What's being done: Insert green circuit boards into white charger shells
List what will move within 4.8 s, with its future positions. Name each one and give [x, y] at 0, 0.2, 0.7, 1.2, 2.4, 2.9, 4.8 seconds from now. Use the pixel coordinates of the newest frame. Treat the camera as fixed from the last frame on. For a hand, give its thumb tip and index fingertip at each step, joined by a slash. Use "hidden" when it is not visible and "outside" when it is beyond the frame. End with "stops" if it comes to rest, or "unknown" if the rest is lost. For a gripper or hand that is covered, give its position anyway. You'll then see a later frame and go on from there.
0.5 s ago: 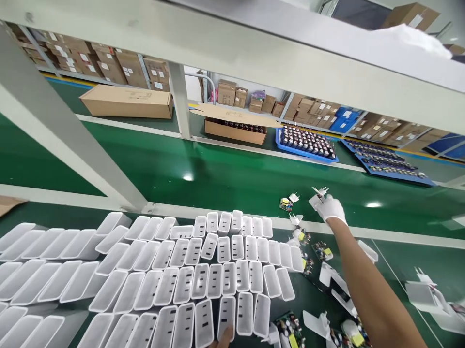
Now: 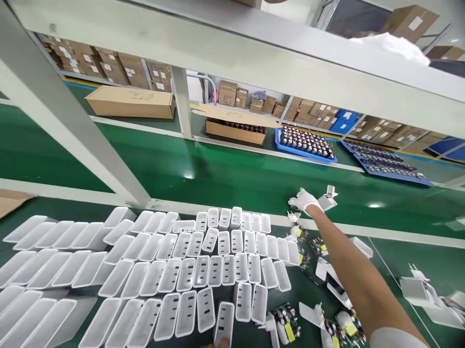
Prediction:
green circuit board with plug cover: [294, 203] [298, 211] outside outside outside outside outside
right hand: [287, 191]/[296, 191] [296, 192]/[300, 182] outside/[273, 270] outside/[248, 316] outside/[225, 337] outside outside

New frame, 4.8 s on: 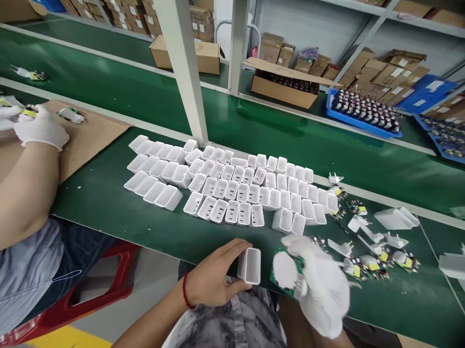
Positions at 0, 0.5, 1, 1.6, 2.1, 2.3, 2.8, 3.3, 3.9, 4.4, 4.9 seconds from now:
white charger shell: [251, 266] [255, 257] stops
green circuit board with plug cover: [286, 271] [277, 264] [269, 258] [266, 258] stops
left hand: [246, 283]/[252, 246] [253, 267]/[260, 236] [259, 268]/[263, 235] [260, 269]/[263, 234] [259, 269]/[262, 235] stops

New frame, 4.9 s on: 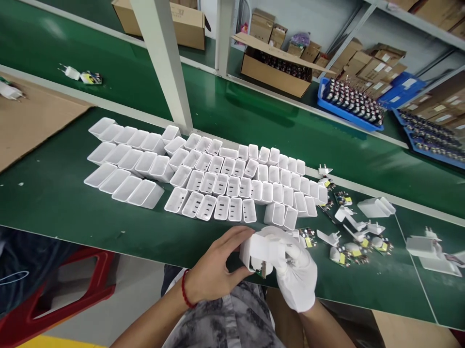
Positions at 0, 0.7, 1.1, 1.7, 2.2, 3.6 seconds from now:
white charger shell: [248, 253] [257, 254] [260, 260] [258, 264] [257, 259] [313, 245]
left hand: [250, 268]/[255, 235] [255, 266]/[255, 236] [256, 274]/[260, 241] [253, 264]/[260, 241] [255, 255]/[264, 241] [223, 254]/[230, 242]
right hand: [276, 251]/[269, 242] [254, 262]/[257, 229] [258, 268]/[258, 230] [255, 269]/[258, 234] [260, 257]/[255, 231] [327, 244]/[313, 225]

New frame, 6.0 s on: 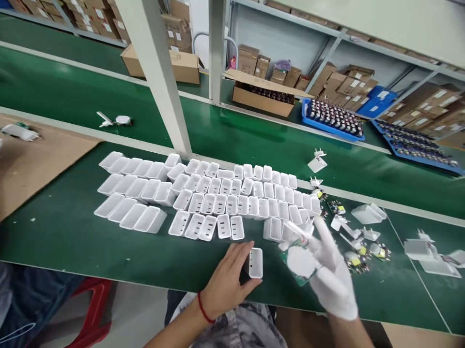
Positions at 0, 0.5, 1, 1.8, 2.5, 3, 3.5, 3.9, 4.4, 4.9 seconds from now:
white charger shell: [256, 263] [245, 265] [247, 264] [244, 261] stops
green circuit board with plug cover: [300, 262] [280, 266] [268, 264] [251, 260] stops
left hand: [256, 277]/[254, 243] [258, 289]/[235, 282] [249, 277]/[248, 246] [251, 274]/[249, 242] stops
right hand: [316, 259]/[316, 215] [292, 273]/[305, 237] unknown

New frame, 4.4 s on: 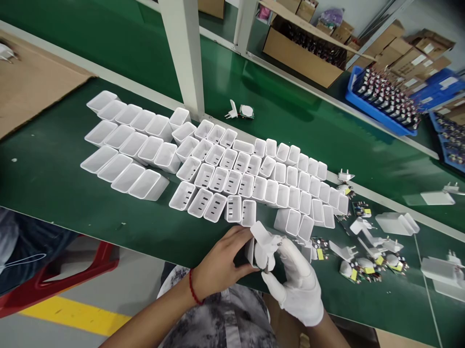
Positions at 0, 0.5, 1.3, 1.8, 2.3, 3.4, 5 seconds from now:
white charger shell: [253, 253] [252, 252] [252, 252] [253, 254] [266, 266] [268, 280] [384, 263]
green circuit board with plug cover: [263, 256] [263, 255] [263, 256] [261, 257] [269, 266] [267, 278] hidden
left hand: [259, 267]/[265, 230] [258, 267]/[264, 231] [259, 267]/[264, 231] [258, 264]/[264, 234] [263, 274]/[267, 246] [257, 279]/[263, 252] [308, 257]/[306, 239]
right hand: [271, 269]/[283, 239] [270, 269]/[281, 240] [270, 269]/[279, 239] [268, 268]/[277, 239] [265, 271]/[273, 238] [260, 289]/[260, 250] [397, 252]/[371, 234]

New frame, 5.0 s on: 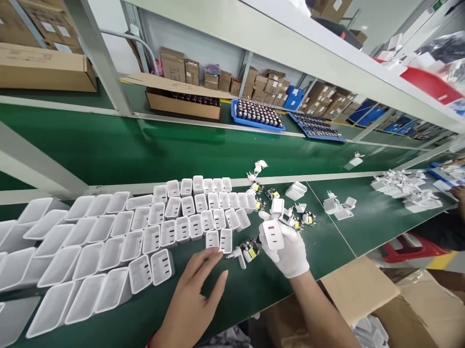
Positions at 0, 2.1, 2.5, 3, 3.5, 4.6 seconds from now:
white charger shell: [272, 236] [256, 170] stops
white charger shell: [212, 241] hidden [185, 301] [185, 313] [190, 304] [188, 303]
green circuit board with plug cover: [262, 164] [251, 196] [203, 280] [192, 300] [185, 313] [189, 300]
right hand: [278, 222]/[263, 218] [262, 194]/[243, 185] [216, 295]/[203, 262] [212, 311]/[196, 273] [202, 322]/[201, 306] [205, 296]/[203, 288]

